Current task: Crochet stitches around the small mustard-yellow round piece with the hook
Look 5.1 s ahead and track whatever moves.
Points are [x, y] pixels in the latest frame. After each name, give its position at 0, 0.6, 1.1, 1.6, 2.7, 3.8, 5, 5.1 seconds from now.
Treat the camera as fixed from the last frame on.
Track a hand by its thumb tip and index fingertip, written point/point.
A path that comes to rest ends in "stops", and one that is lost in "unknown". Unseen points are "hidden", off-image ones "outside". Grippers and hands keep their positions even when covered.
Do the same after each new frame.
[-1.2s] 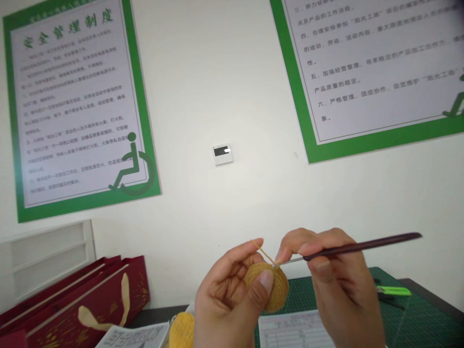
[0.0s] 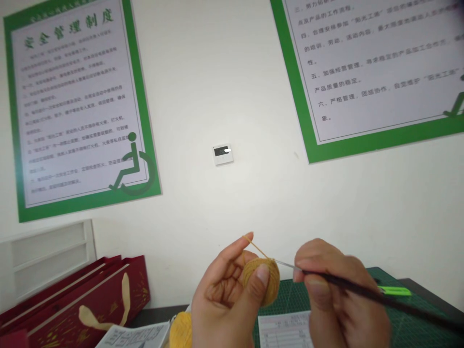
crochet hook with dark red handle: [352, 287] [282, 267] [323, 246] [323, 251] [281, 272] [321, 259] [318, 246] [319, 243]
mustard-yellow round crochet piece: [263, 281] [263, 280] [275, 300] [269, 283] stops
left hand: [272, 267]/[250, 237] [280, 270]/[257, 238] [273, 278]/[266, 246] [278, 272]/[256, 241] [280, 276]/[258, 240] [275, 267]/[252, 237] [275, 271]/[255, 241] [274, 271]/[254, 241]
right hand: [309, 267]/[300, 267] [284, 267]/[279, 277] [323, 246]/[311, 261] [296, 253]/[292, 254] [298, 280]/[287, 290] [285, 255]/[286, 263] [301, 248]/[292, 253] [306, 245]/[295, 250]

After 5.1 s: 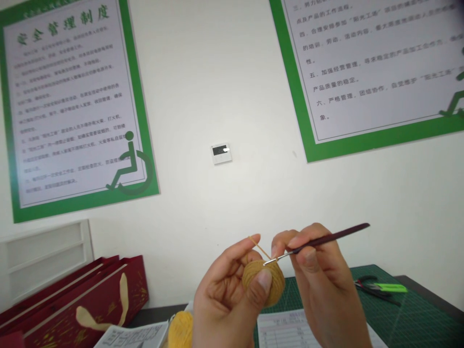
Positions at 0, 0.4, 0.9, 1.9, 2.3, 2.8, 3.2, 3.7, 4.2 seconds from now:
crochet hook with dark red handle: [318, 242] [358, 259] [289, 281] [348, 304] [288, 281] [321, 299] [361, 277] [320, 270] [340, 255]
mustard-yellow round crochet piece: [266, 283] [265, 283] [266, 283] [265, 284] [267, 284] [266, 285] [260, 281] [262, 283] [273, 301]
left hand: [273, 270]/[253, 241] [274, 268]/[252, 241] [275, 271]/[252, 240] [274, 271]/[249, 241] [276, 271]/[253, 240] [276, 271]/[251, 234] [271, 267]/[246, 232] [275, 269]/[251, 234] [271, 281]/[267, 239]
right hand: [305, 244]/[293, 249] [312, 259]/[303, 260] [298, 285]/[289, 283] [313, 293]/[305, 284] [304, 283]/[292, 291] [288, 272]/[286, 282] [313, 261]/[302, 264] [279, 262]/[281, 269] [327, 257]/[315, 265]

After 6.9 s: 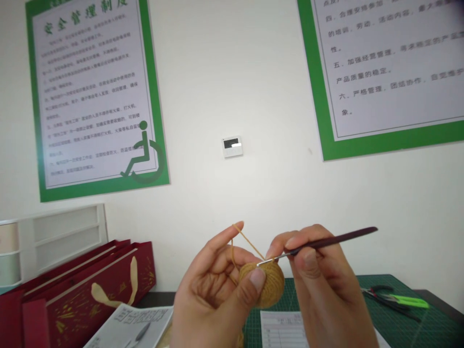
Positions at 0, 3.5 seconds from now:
crochet hook with dark red handle: [319, 244] [365, 296]
mustard-yellow round crochet piece: [264, 284] [288, 300]
left hand: [268, 265]/[240, 225] [289, 281]/[270, 228]
right hand: [304, 246]/[291, 251] [320, 285]/[310, 280]

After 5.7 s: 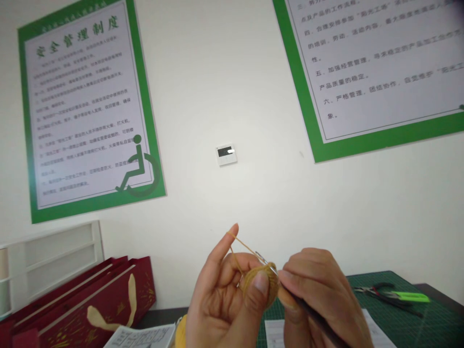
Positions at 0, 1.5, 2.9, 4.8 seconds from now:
crochet hook with dark red handle: [308, 309] [295, 248] [337, 306] [339, 307]
mustard-yellow round crochet piece: [261, 287] [268, 300] [272, 309] hidden
left hand: [270, 271]/[235, 228] [266, 283]/[248, 234] [269, 285]/[248, 239] unknown
right hand: [281, 286]/[277, 287] [292, 244]/[280, 265] [299, 297]/[293, 294] [293, 298]/[280, 293]

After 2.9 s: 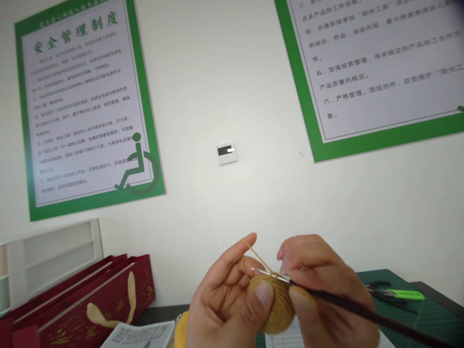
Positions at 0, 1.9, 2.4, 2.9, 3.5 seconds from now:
crochet hook with dark red handle: [337, 301] [340, 301] [330, 284] [291, 250] [317, 244]
mustard-yellow round crochet piece: [273, 304] hidden [273, 314] [264, 304] [258, 295]
right hand: [300, 293]/[295, 290] [295, 293]/[282, 289] [296, 287]/[285, 287] [287, 247]/[279, 271] [307, 252]/[292, 258]

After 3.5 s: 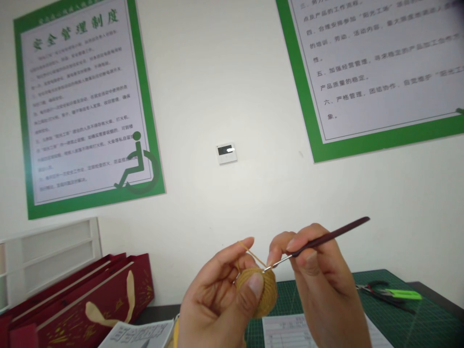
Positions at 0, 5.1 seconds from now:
crochet hook with dark red handle: [318, 242] [305, 249]
left hand: [268, 275]/[247, 244] [273, 276]/[256, 248]
right hand: [308, 250]/[293, 256] [287, 253]/[276, 257]

